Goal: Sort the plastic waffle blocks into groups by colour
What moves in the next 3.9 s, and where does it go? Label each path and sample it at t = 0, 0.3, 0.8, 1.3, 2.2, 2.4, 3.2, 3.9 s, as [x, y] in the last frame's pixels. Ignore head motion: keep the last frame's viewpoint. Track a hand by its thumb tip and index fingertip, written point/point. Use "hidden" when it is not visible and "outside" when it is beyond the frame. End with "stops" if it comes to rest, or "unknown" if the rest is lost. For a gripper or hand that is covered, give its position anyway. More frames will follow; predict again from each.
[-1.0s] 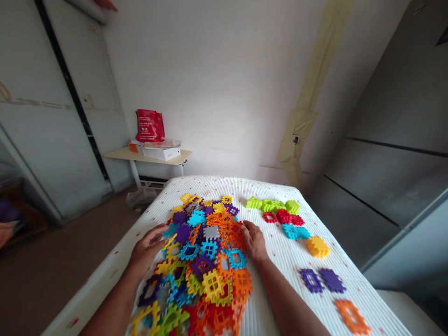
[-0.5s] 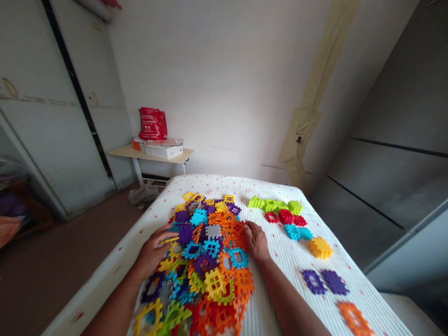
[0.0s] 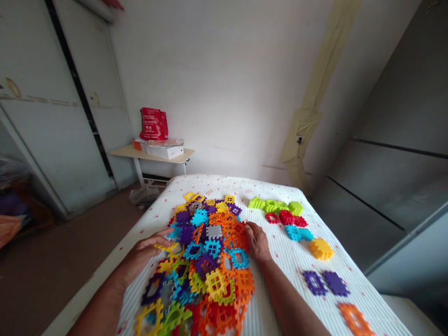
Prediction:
solid purple waffle block: [186, 234] [186, 234] [186, 233] [186, 234] [185, 236] [185, 235] [173, 244] [176, 252]
left hand: [163, 245]/[167, 247] [165, 237]/[170, 237] [184, 242]/[184, 226] [185, 244]/[187, 227] [182, 242]/[185, 231] [182, 241]/[184, 230] [172, 236]/[168, 243] [178, 230]/[182, 223]

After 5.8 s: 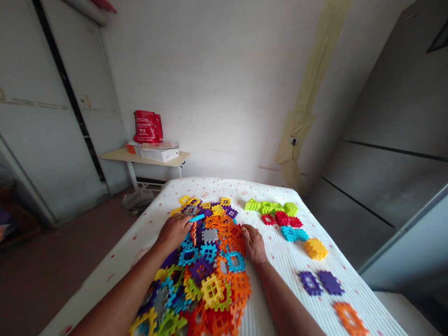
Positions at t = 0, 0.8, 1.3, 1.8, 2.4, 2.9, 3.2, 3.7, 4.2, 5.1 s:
solid light blue waffle block: [197, 218] [194, 244] [193, 247] [190, 240] [191, 240] [190, 242] [191, 242] [201, 246] [209, 252] [199, 249]
light blue four-pane window waffle block: [208, 252] [208, 252] [208, 251] [209, 250] [213, 260] [213, 260] [213, 260] hidden hidden hidden
left hand: [191, 222]/[194, 226] [187, 246]/[187, 249] [190, 251]/[186, 258] [188, 249]/[188, 252] [184, 247]/[185, 232] [184, 247]/[185, 233] [186, 249]/[184, 235] [198, 259]/[193, 241] [202, 265]/[202, 255] [189, 249]/[185, 242]
right hand: [245, 227]/[240, 228] [245, 226]/[240, 228] [245, 227]/[240, 228] [245, 227]/[240, 228] [245, 227]/[240, 228] [245, 227]/[240, 228] [243, 228]/[240, 225] [195, 260]/[205, 235] [200, 264]/[199, 247] [198, 268]/[203, 242]

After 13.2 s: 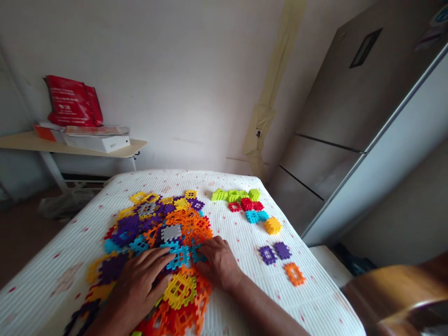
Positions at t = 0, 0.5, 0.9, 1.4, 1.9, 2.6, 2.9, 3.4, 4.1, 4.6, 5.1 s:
light blue open-frame waffle block: [198, 253] [197, 250] [216, 245] [221, 242] [224, 240] [226, 234] [226, 234] [226, 234] [226, 234] [226, 234] [237, 218]
right hand: [197, 265]/[197, 256] [201, 249]/[203, 255] [219, 232]/[217, 242] [228, 229]/[226, 229] [227, 248]/[224, 233] [236, 240]/[232, 235] [228, 239]/[231, 234] [228, 242]/[230, 233] [228, 242]/[230, 234] [228, 239]/[230, 232] [238, 225]/[239, 222]

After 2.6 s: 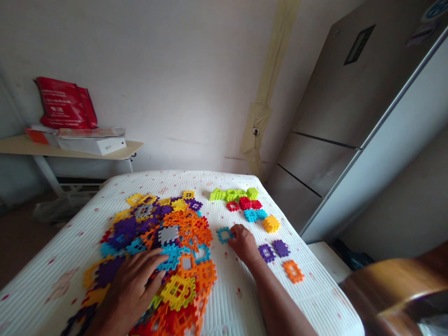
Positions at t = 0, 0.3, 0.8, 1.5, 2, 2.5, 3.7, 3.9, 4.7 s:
light blue open-frame waffle block: [225, 234] [225, 234] [224, 234] [224, 234] [224, 234] [235, 217] stops
right hand: [235, 240]/[230, 235] [227, 239]/[230, 233] [227, 242]/[229, 233] [226, 242]/[228, 233] [227, 239]/[229, 231] [236, 224]/[238, 221] [235, 221]/[233, 219] [219, 225]/[214, 218] [212, 222]/[205, 212]

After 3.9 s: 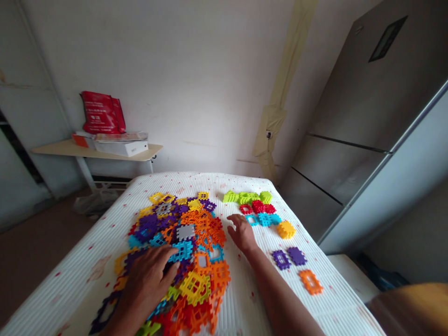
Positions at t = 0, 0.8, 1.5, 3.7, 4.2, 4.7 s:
solid red waffle block: hidden [221, 221] [186, 243] [271, 208] stops
left hand: [176, 261]/[178, 252] [175, 262]/[178, 251] [167, 254]/[168, 242] unknown
right hand: [232, 227]/[227, 219] [225, 223]/[219, 213] [191, 236]/[194, 225] [273, 207]/[275, 205] unknown

